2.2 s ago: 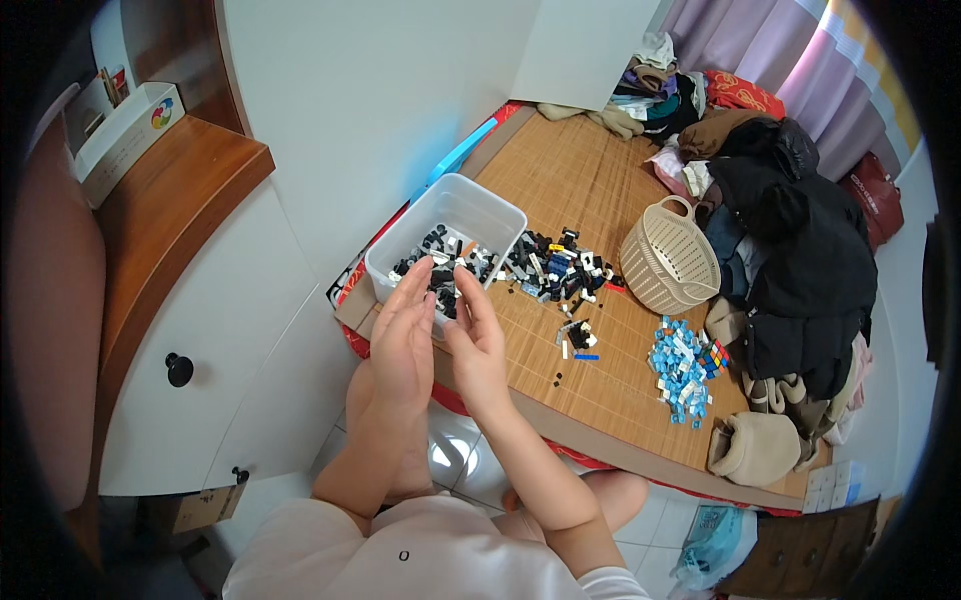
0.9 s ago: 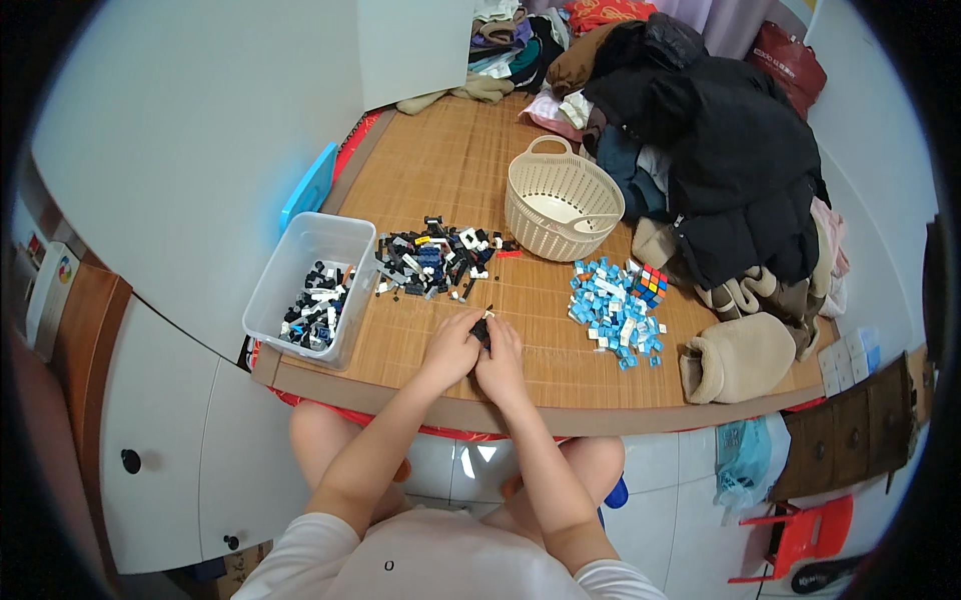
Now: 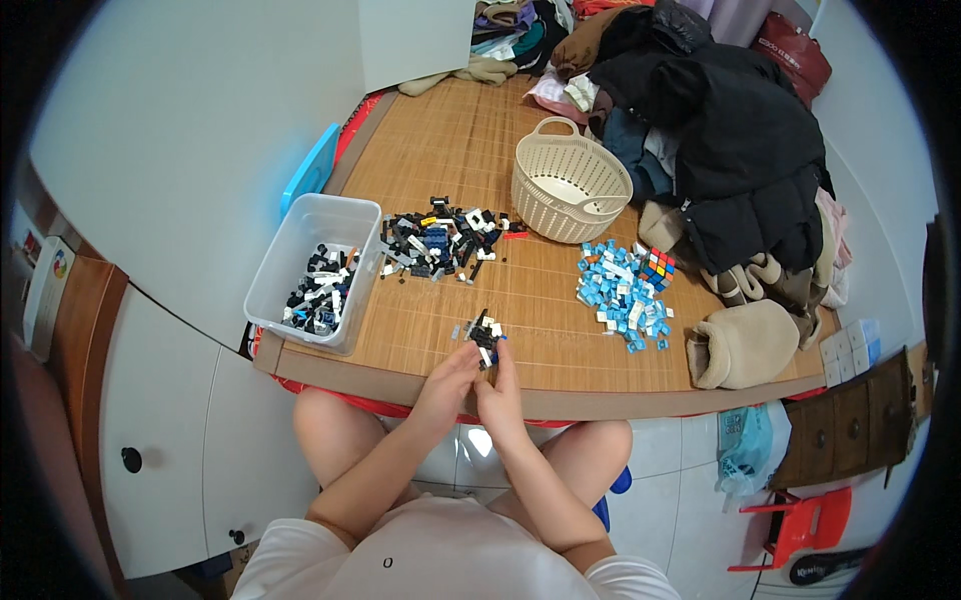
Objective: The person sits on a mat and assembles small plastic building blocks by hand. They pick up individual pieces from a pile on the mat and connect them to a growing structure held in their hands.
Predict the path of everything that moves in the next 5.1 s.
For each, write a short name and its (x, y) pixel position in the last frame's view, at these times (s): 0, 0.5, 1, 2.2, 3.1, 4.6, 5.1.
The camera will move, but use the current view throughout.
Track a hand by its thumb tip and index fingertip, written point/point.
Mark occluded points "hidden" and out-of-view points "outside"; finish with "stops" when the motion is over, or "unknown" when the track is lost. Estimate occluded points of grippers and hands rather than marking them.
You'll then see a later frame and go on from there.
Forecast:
right hand: (480, 379)/(500, 341) (487, 371)/(508, 337) (489, 370)/(501, 343) (486, 369)/(489, 339) (485, 371)/(491, 336) (484, 362)/(490, 334) (477, 369)/(484, 327)

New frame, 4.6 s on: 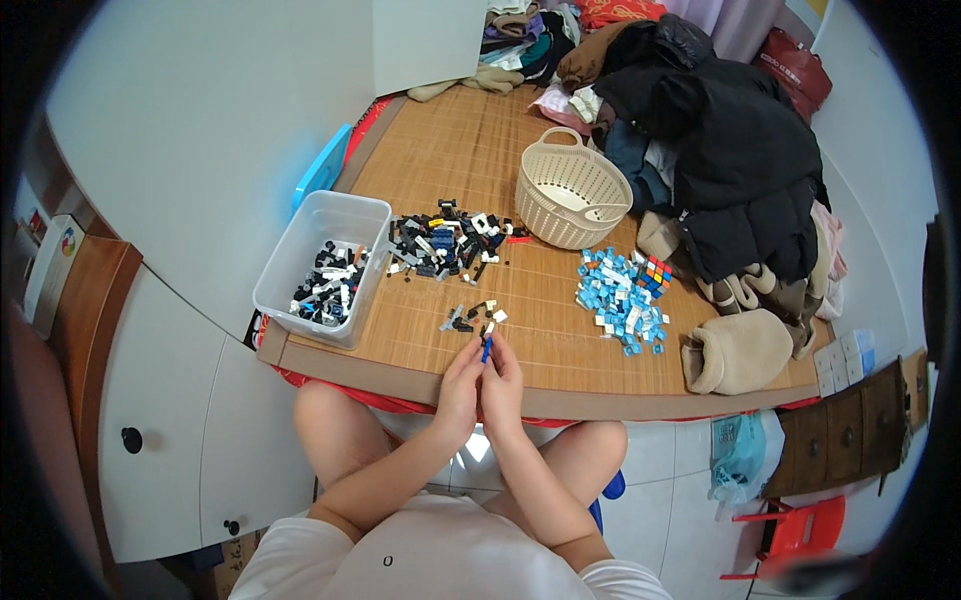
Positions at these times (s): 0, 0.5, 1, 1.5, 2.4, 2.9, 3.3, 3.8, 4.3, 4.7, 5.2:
bunch of blocks with a long blue piece: (486, 348) (480, 342) (391, 316) (325, 301) (328, 314) stops
small bunch of black blocks: (461, 322) (461, 322) (461, 322) (461, 322) (461, 322) (461, 322) (478, 326) (482, 328) (488, 334) (484, 336) (470, 327)
left hand: (481, 359)/(482, 341) (471, 365)/(470, 331) (380, 352)/(377, 311) (306, 329)/(304, 294) (419, 347)/(418, 310) (439, 335)/(436, 308) (460, 342)/(469, 321) (464, 340)/(467, 316) (477, 337)/(487, 319) (467, 338)/(481, 320) (442, 336)/(464, 313)
right hand: (485, 361)/(492, 334) (480, 365)/(487, 326) (392, 343)/(393, 300) (326, 319)/(327, 275) (429, 344)/(432, 307) (493, 359)/(509, 331) (473, 353)/(489, 321) (475, 350)/(489, 317) (480, 345)/(490, 320) (490, 348)/(489, 326) (483, 344)/(482, 318)

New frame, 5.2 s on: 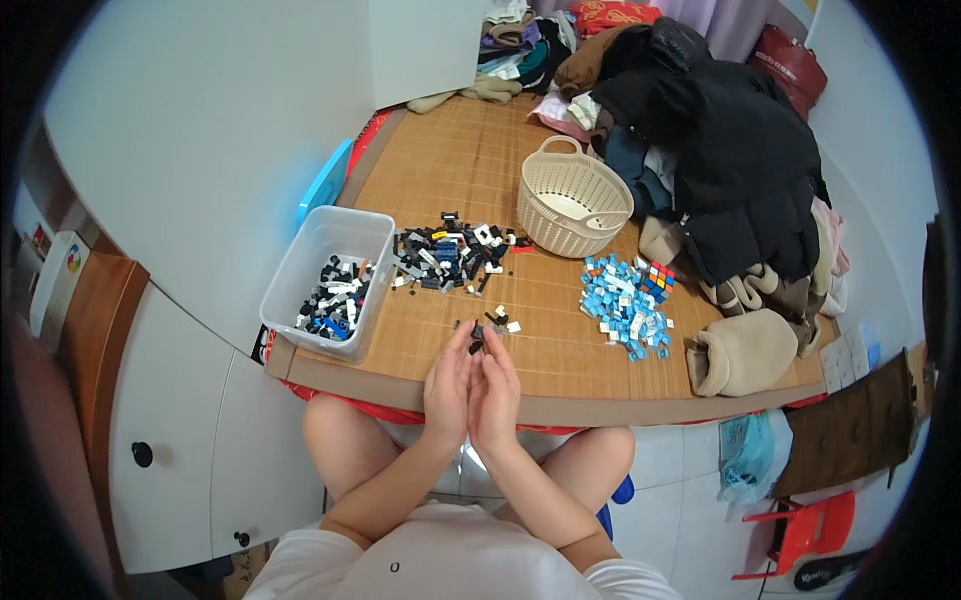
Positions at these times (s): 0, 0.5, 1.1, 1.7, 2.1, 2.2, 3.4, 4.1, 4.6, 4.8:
small bunch of black blocks: (476, 339) (369, 317) hidden hidden hidden hidden hidden hidden hidden hidden
bunch of blocks with a long gray piece: hidden (491, 339) (491, 339) (491, 339) (491, 339) (491, 339) (491, 342) (479, 347) (381, 311) (335, 307)
left hand: (449, 348)/(470, 325) (339, 341)/(359, 306) (288, 343)/(305, 304) (433, 331)/(446, 311) (462, 313)/(464, 305) (468, 314)/(471, 307) (475, 337)/(483, 326) (459, 350)/(471, 326) (357, 332)/(370, 295) (310, 326)/(324, 288)
right hand: (489, 355)/(488, 330) (394, 332)/(388, 305) (354, 325)/(355, 296) (492, 355)/(497, 333) (494, 358)/(505, 333) (491, 358)/(503, 331) (488, 359)/(496, 330) (485, 363)/(492, 328) (400, 338)/(400, 294) (357, 330)/(353, 286)

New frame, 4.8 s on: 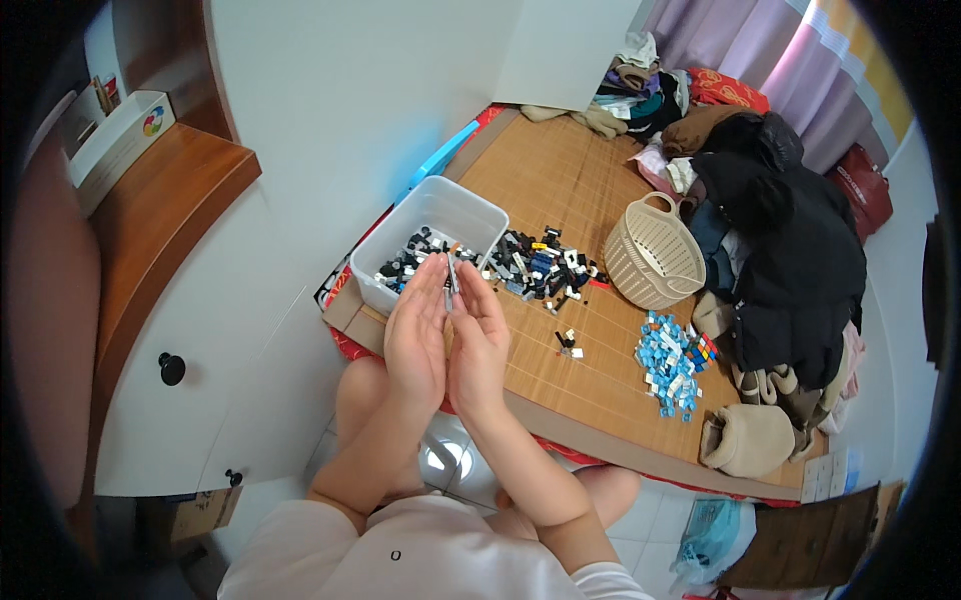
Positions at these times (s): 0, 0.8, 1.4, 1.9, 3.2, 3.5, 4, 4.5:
small bunch of white and black blocks: (572, 349) (572, 349) (572, 349) (572, 349) (558, 353) (555, 358) stops
left hand: (415, 292)/(435, 258) (390, 280)/(406, 247) (453, 314)/(473, 280) (543, 345)/(541, 328) (547, 356)/(549, 336) (543, 362)/(547, 342) stops
right hand: (459, 310)/(466, 267) (433, 308)/(438, 271) (493, 335)/(503, 303) (580, 374)/(592, 353) (547, 361)/(566, 336) (546, 369)/(564, 342) stops

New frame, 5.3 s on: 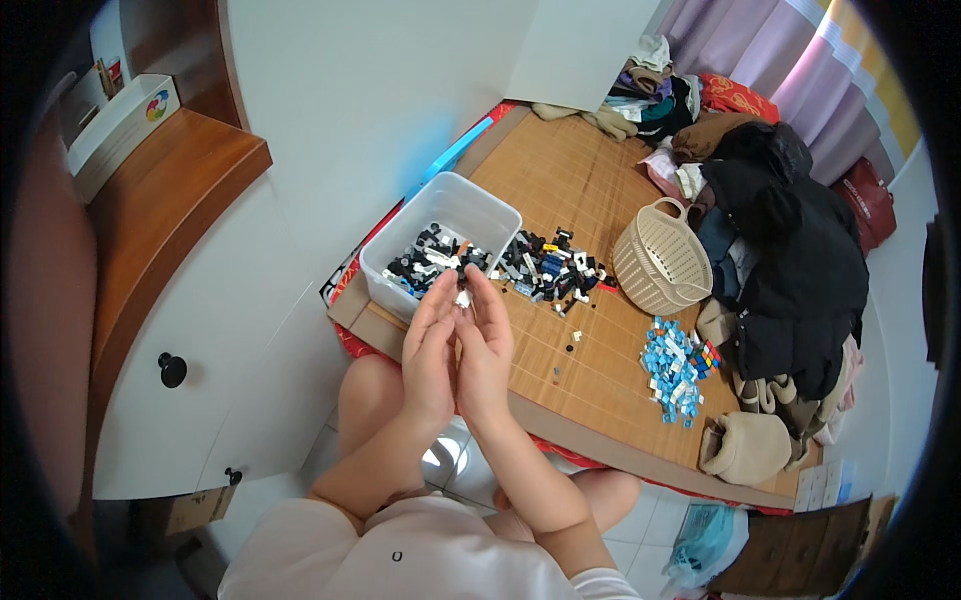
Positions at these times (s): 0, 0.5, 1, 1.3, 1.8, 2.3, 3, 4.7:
tiny bunch of cream and dark blocks: (575, 339) (575, 339) (575, 339) (575, 339) (563, 345) (563, 363) (560, 364) (530, 321)
left hand: (447, 317)/(449, 276) (442, 316)/(440, 273) (524, 349)/(532, 318) (542, 375)/(549, 352) (541, 401)/(552, 386) (533, 378)/(546, 357) (556, 369)/(556, 349) (507, 328)/(522, 298)
right hand: (462, 314)/(475, 272) (458, 318)/(473, 271) (533, 345)/(545, 311) (573, 361)/(582, 333) (570, 353)/(563, 332) (569, 379)/(569, 356) (549, 376)/(565, 353) (521, 345)/(539, 307)

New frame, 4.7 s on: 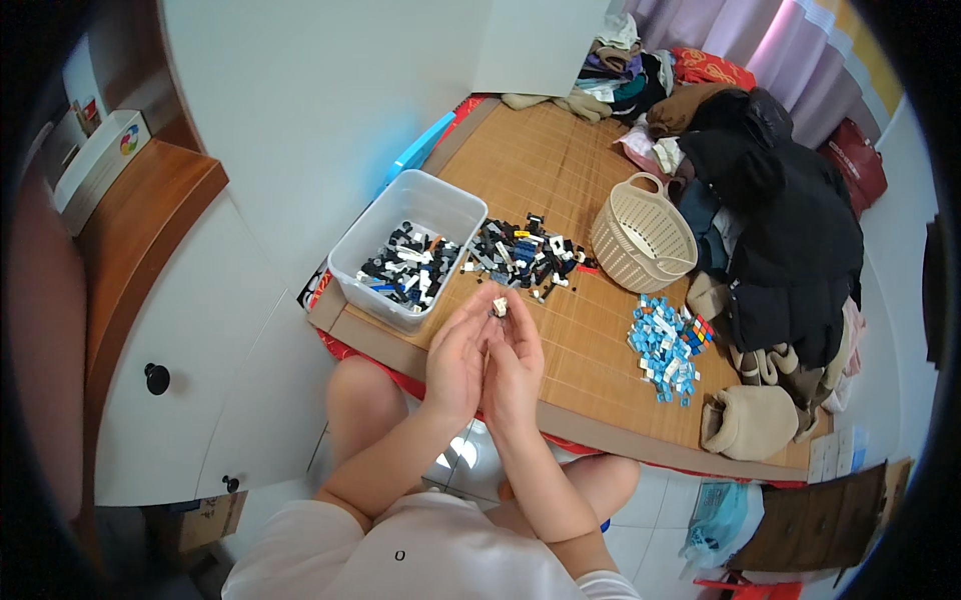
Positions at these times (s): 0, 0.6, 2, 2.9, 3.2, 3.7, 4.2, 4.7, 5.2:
large pile of black, white and gray blocks: (526, 255) (526, 255) (532, 259) (533, 297) stops
left hand: (475, 317)/(490, 286) (370, 284)/(380, 245) (501, 231)/(490, 211) (518, 242)/(515, 247) (495, 234)/(496, 226) (491, 236)/(486, 222) (493, 236)/(497, 227) (502, 241)/(514, 237) (505, 240)/(516, 236)
right hand: (492, 333)/(509, 293) (417, 301)/(430, 251) (574, 259)/(584, 251) (567, 262)/(562, 258) (525, 225)/(519, 213) (493, 243)/(478, 242) (508, 231)/(493, 221) (473, 261)/(453, 242) (544, 264)/(525, 250)

